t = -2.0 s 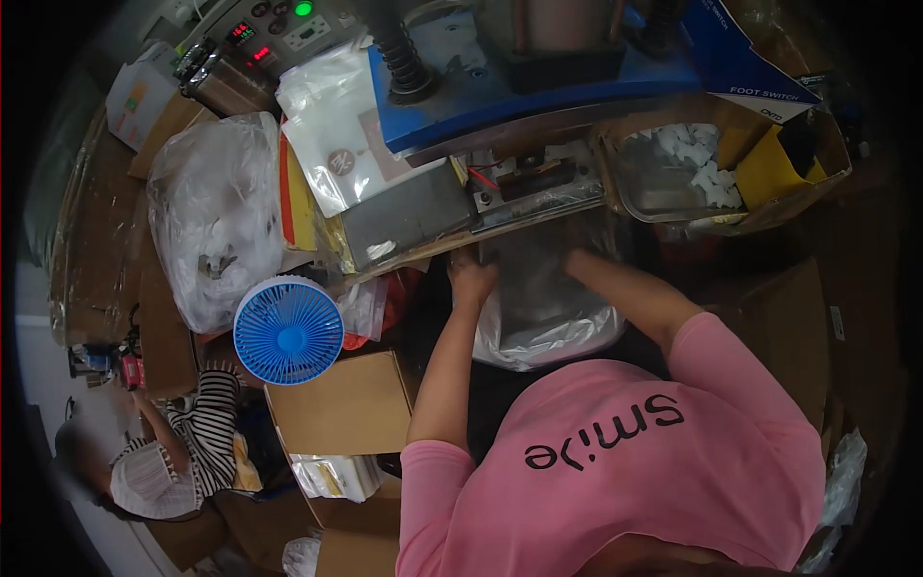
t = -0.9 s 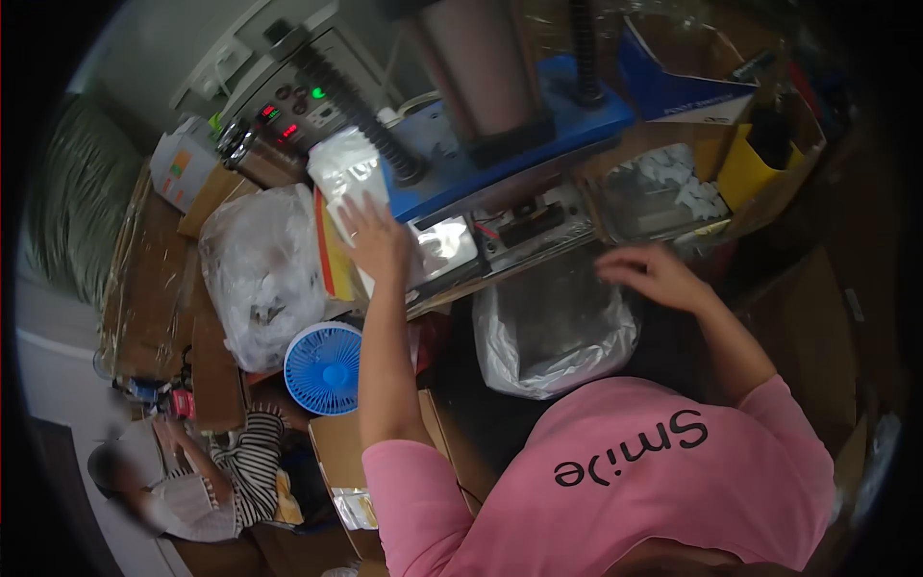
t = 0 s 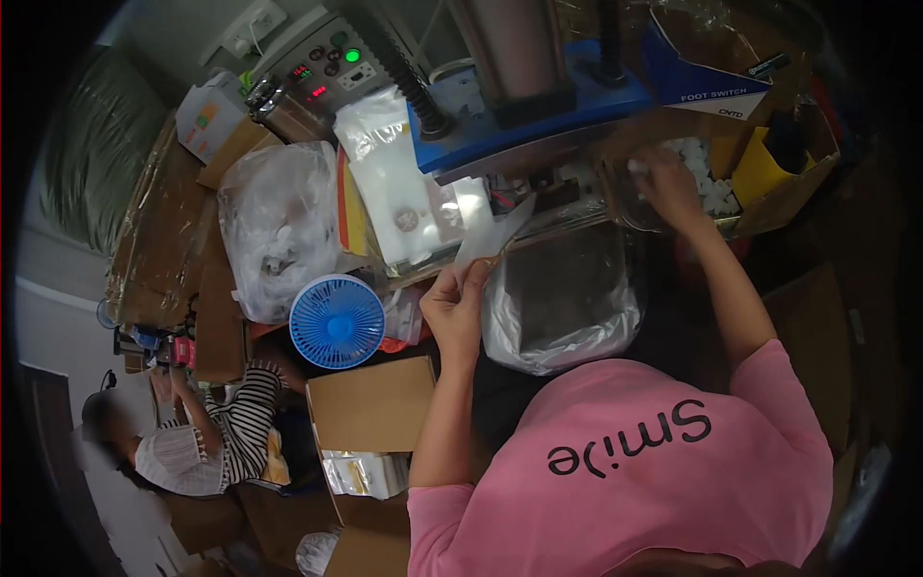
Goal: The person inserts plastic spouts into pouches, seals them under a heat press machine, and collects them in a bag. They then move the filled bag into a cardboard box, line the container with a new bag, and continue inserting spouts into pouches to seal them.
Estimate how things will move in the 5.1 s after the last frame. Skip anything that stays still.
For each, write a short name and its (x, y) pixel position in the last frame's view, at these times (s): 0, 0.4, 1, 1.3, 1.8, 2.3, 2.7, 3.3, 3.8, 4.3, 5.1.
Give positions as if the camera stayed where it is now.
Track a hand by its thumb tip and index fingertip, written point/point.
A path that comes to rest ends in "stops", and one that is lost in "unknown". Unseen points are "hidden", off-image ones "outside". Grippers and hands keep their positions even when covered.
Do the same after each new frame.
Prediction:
clear printed pouch: (485, 238) (550, 269) (574, 252) (561, 244) (561, 244) hidden hidden hidden hidden hidden hidden
clear printed pouch: (414, 202) (414, 202) (414, 202) (414, 202) (479, 247) (568, 275) (565, 251) (563, 248) hidden hidden hidden
clear printed pouch: hidden hidden hidden hidden (426, 208) (426, 208) (426, 208) (465, 237) (559, 283) (572, 248) (564, 262)
clear printed pouch: hidden hidden hidden hidden hidden hidden hidden (424, 206) (424, 206) (424, 206) (529, 272)
white plastic spout: (636, 167) (589, 235) (542, 182) hidden hidden hidden hidden hidden hidden hidden hidden
white plastic spout: hidden hidden hidden hidden (613, 197) (549, 203) hidden hidden hidden hidden hidden
white plastic spout: hidden hidden hidden hidden hidden hidden hidden hidden (567, 248) (561, 230) (550, 199)
left hand: (480, 267)/(481, 263) (557, 286)/(556, 286) (540, 219)/(546, 230) (514, 216)/(505, 217) (479, 279)/(476, 276) (545, 249)/(548, 253) (531, 225)/(535, 233) (458, 268)/(460, 266) (554, 290)/(553, 293) (542, 220)/(546, 231) (540, 296)/(540, 290)
right hand: (646, 180)/(641, 159) (591, 243)/(591, 231) (644, 193)/(647, 185) (643, 198)/(636, 184) (620, 201)/(616, 184) (591, 198)/(589, 179) (664, 197)/(664, 179) (655, 177)/(658, 169) (571, 266)/(572, 251) (667, 189)/(673, 184) (584, 247)/(581, 230)

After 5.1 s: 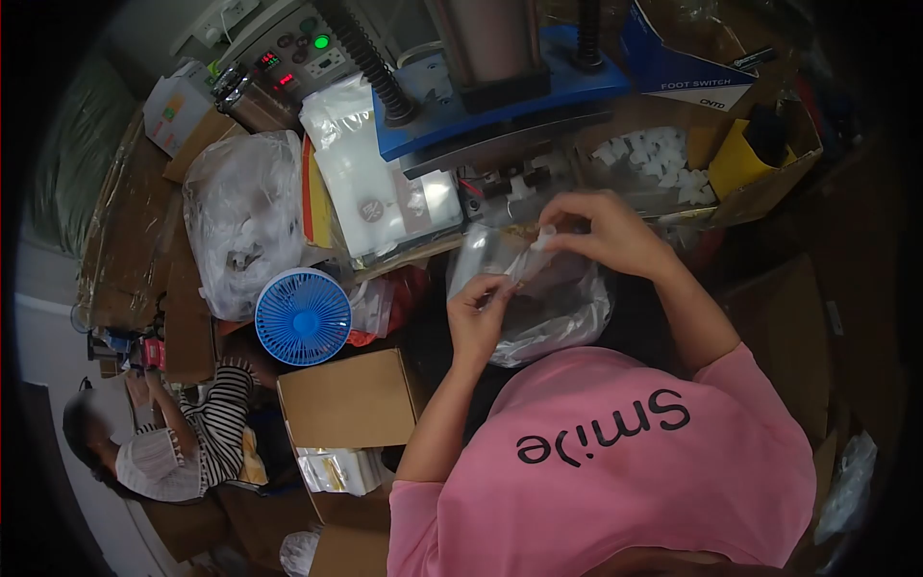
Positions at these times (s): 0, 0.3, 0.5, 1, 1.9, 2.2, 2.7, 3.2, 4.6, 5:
clear printed pouch: (498, 263) (529, 270) (547, 247) (533, 228) hidden hidden hidden hidden hidden hidden
clear printed pouch: (392, 196) (392, 196) (392, 196) (398, 209) (398, 208) (396, 204) (529, 274) (544, 240) hidden hidden
clear printed pouch: hidden hidden hidden hidden hidden hidden (384, 186) (384, 186) (541, 256) (534, 237)
white plastic spout: (544, 238) (524, 208) (512, 172) hidden hidden hidden hidden hidden hidden hidden
white plastic spout: hidden hidden hidden (602, 158) (585, 188) (581, 191) (545, 242) (512, 169) hidden hidden
left hand: (509, 288)/(509, 281) (511, 254)/(512, 256) (508, 210)/(515, 220) (440, 252)/(419, 225) (407, 243)/(408, 220) (393, 227)/(393, 216) (516, 287)/(514, 284) (511, 209)/(516, 216) (516, 235)/(518, 244) (476, 204)/(469, 198)
right hand: (555, 237)/(552, 219) (547, 220)/(542, 203) (599, 164)/(601, 149) (606, 164)/(602, 147) (590, 189)/(589, 181) (585, 189)/(584, 180) (551, 243)/(545, 224) (634, 161)/(642, 141) (585, 175)/(582, 155) (606, 173)/(604, 159)

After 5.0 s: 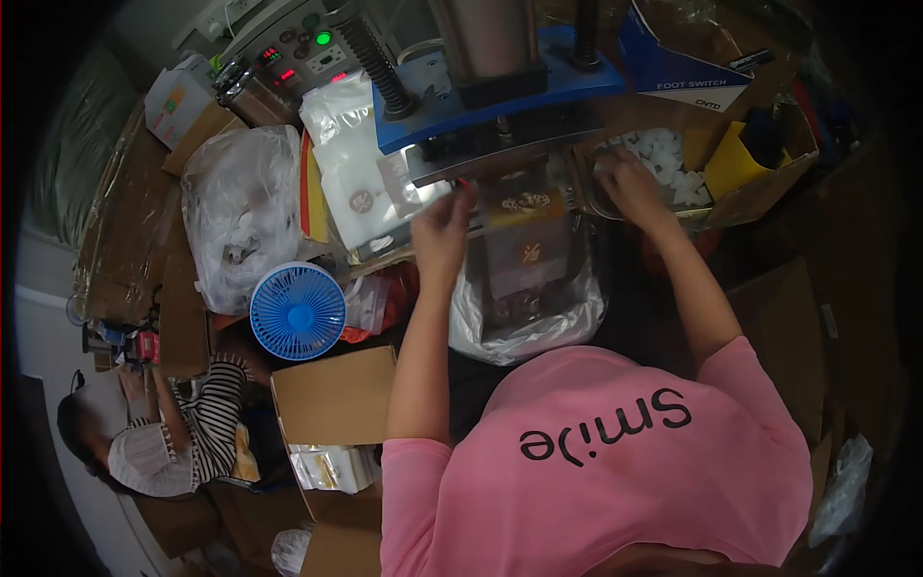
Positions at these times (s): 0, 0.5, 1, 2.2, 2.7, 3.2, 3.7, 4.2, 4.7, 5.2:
clear printed pouch: (381, 188) (453, 230) (525, 264) hidden hidden hidden hidden hidden hidden hidden
clear printed pouch: hidden (384, 187) (384, 187) (504, 257) (543, 242) (543, 233) (543, 233) hidden hidden hidden
clear printed pouch: hidden hidden hidden (392, 189) (392, 189) (393, 196) (496, 258) (543, 246) (536, 238) (536, 238)
clear printed pouch: hidden hidden hidden hidden hidden hidden (390, 189) (390, 189) (393, 193) (484, 241)
white plastic spout: hidden (575, 179) (517, 193) hidden hidden hidden hidden hidden hidden hidden
white plastic spout: hidden hidden hidden (543, 229) (512, 169) (514, 177) (517, 186) hidden hidden hidden
white plastic spout: hidden hidden hidden hidden hidden hidden (547, 220) (514, 171) (514, 177) (513, 182)
left hand: (473, 200)/(466, 194) (441, 253)/(439, 257) (511, 241)/(514, 247) (500, 273)/(497, 273) (509, 211)/(513, 221) (439, 241)/(416, 215) (499, 271)/(493, 272) (514, 214)/(518, 220) (438, 229)/(412, 205) (480, 262)/(480, 262)
right hand: (602, 173)/(601, 159) (577, 187)/(578, 170) (548, 204)/(543, 181) (548, 221)/(542, 210) (624, 155)/(628, 137) (619, 161)/(618, 150) (553, 212)/(547, 199) (630, 152)/(636, 143) (610, 177)/(614, 163) (622, 168)/(624, 169)

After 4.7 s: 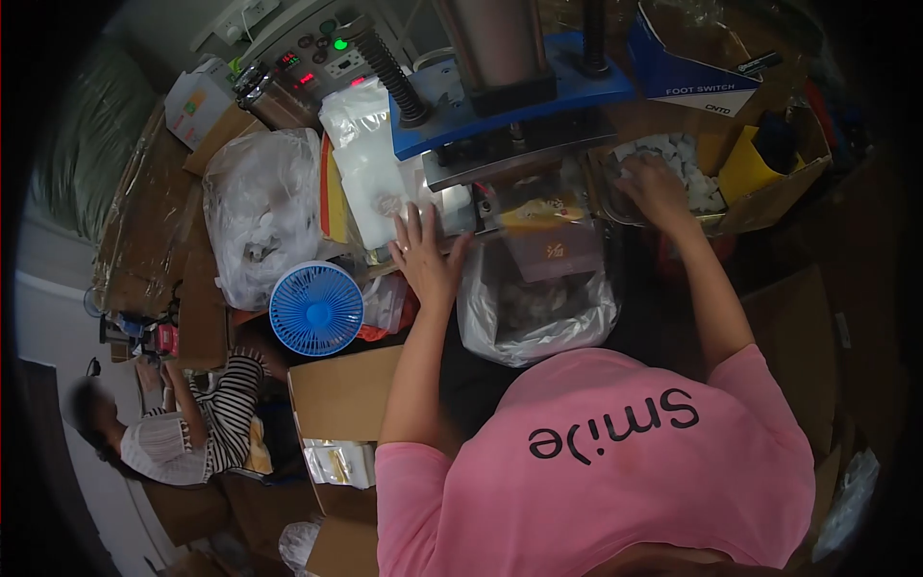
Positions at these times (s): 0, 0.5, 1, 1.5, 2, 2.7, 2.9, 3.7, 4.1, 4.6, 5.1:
clear printed pouch: (410, 196) (496, 244) (549, 284) (545, 245) (545, 235) hidden hidden hidden hidden hidden hidden
clear printed pouch: hidden (401, 190) (401, 190) (401, 190) (441, 236) (552, 251) (552, 241) (552, 249) hidden hidden hidden
clear printed pouch: hidden hidden hidden hidden hidden (409, 196) (409, 196) (515, 259) (550, 253) (549, 243) (549, 243)
clear printed pouch: hidden hidden hidden hidden hidden hidden hidden (403, 188) (403, 188) (403, 193) (498, 249)
white plastic spout: hidden (633, 183) (546, 215) hidden hidden hidden hidden hidden hidden hidden hidden
white plastic spout: hidden hidden hidden hidden (605, 188) (526, 179) (527, 182) (531, 193) hidden hidden hidden
white plastic spout: hidden hidden hidden hidden hidden hidden hidden (548, 230) (524, 177) stops
left hand: (455, 232)/(429, 208) (494, 264)/(494, 265) (535, 263)/(537, 264) (511, 214)/(515, 224) (446, 265)/(443, 263) (520, 224)/(525, 230) (514, 211)/(519, 217) (508, 279)/(506, 275) (523, 226)/(527, 237) (456, 219)/(419, 193) (492, 270)/(489, 267)
right hand: (623, 182)/(628, 168) (634, 173)/(636, 174) (548, 222)/(542, 202) (653, 212)/(648, 201) (612, 188)/(611, 175) (611, 168)/(616, 153) (633, 179)/(636, 165) (551, 232)/(549, 217) (606, 169)/(611, 154) (643, 161)/(647, 155) (563, 218)/(559, 204)

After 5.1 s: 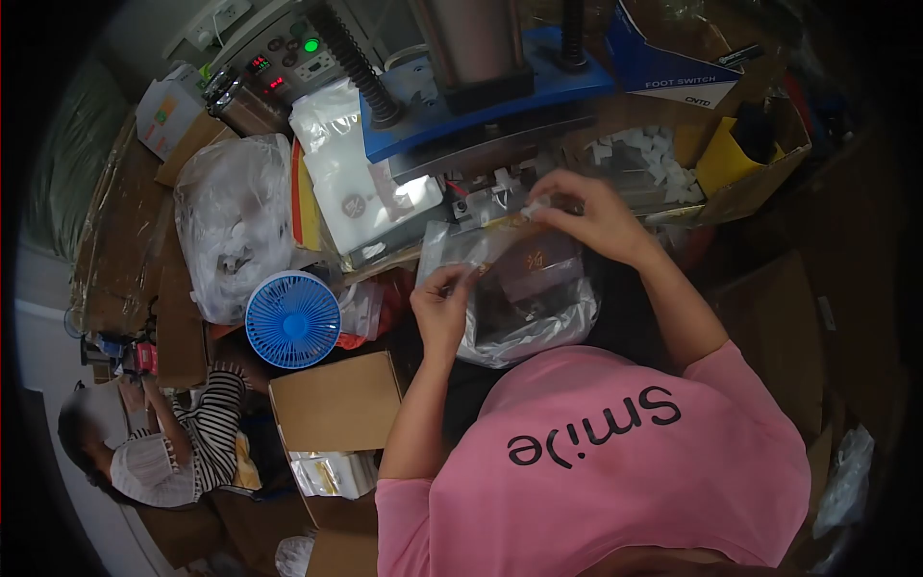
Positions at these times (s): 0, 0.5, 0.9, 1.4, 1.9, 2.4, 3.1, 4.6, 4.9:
clear printed pouch: (476, 251) (531, 247) (526, 238) (526, 238) hidden hidden hidden hidden hidden
clear printed pouch: (375, 190) (375, 190) (375, 192) (464, 236) (529, 270) (522, 242) (527, 245) hidden hidden
clear printed pouch: hidden hidden hidden (376, 193) (376, 193) (376, 193) (362, 226) (529, 239) (525, 228)
white plastic spout: (535, 209) (501, 172) hidden hidden hidden hidden hidden hidden hidden
white plastic spout: hidden hidden hidden (583, 176) (529, 207) (519, 198) (506, 186) hidden hidden
left hand: (470, 272)/(467, 269) (503, 225)/(506, 234) (430, 196)/(402, 178) (451, 264)/(450, 263) (510, 259)/(511, 262) (485, 212)/(487, 218) (349, 244)/(345, 246) (487, 205)/(495, 216) (429, 249)/(412, 231)
right hand: (542, 216)/(537, 201) (590, 165)/(589, 148) (596, 164)/(596, 149) (581, 180)/(580, 169) (533, 217)/(538, 206) (622, 160)/(630, 145) (622, 163)/(623, 146) (625, 168)/(627, 155) (618, 159)/(620, 144)

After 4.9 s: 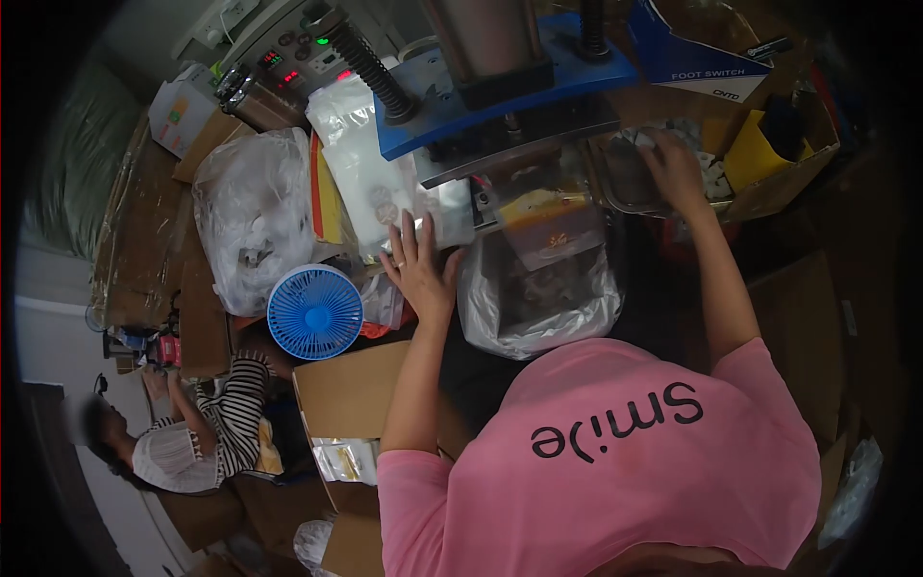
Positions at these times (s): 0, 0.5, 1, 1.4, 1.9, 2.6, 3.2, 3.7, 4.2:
clear printed pouch: (405, 202) (514, 265) (555, 247) (548, 240) (548, 240) hidden hidden hidden hidden
clear printed pouch: hidden (398, 186) (398, 186) (398, 190) (477, 245) (556, 233) (545, 225) hidden hidden
clear printed pouch: hidden hidden hidden hidden (406, 189) (406, 189) (421, 222) (533, 264) (554, 231)
white plastic spout: hidden (566, 235) (521, 168) (522, 171) (523, 173) hidden hidden hidden hidden
white plastic spout: hidden hidden hidden hidden (596, 184) (522, 161) hidden hidden hidden
white plastic spout: hidden hidden hidden hidden hidden hidden hidden (563, 237) (518, 162)
left hand: (451, 242)/(433, 224) (512, 277)/(509, 271) (529, 213)/(532, 229) (453, 207)/(427, 188) (479, 264)/(477, 263) (521, 208)/(528, 215) (434, 258)/(421, 234) (528, 276)/(524, 273) (526, 208)/(531, 217)
right hand: (643, 151)/(645, 135) (569, 235)/(572, 217) (645, 163)/(648, 146) (637, 169)/(635, 153) (599, 196)/(599, 175) (646, 146)/(655, 128) (663, 154)/(665, 137) (577, 242)/(564, 223) (662, 160)/(670, 150)

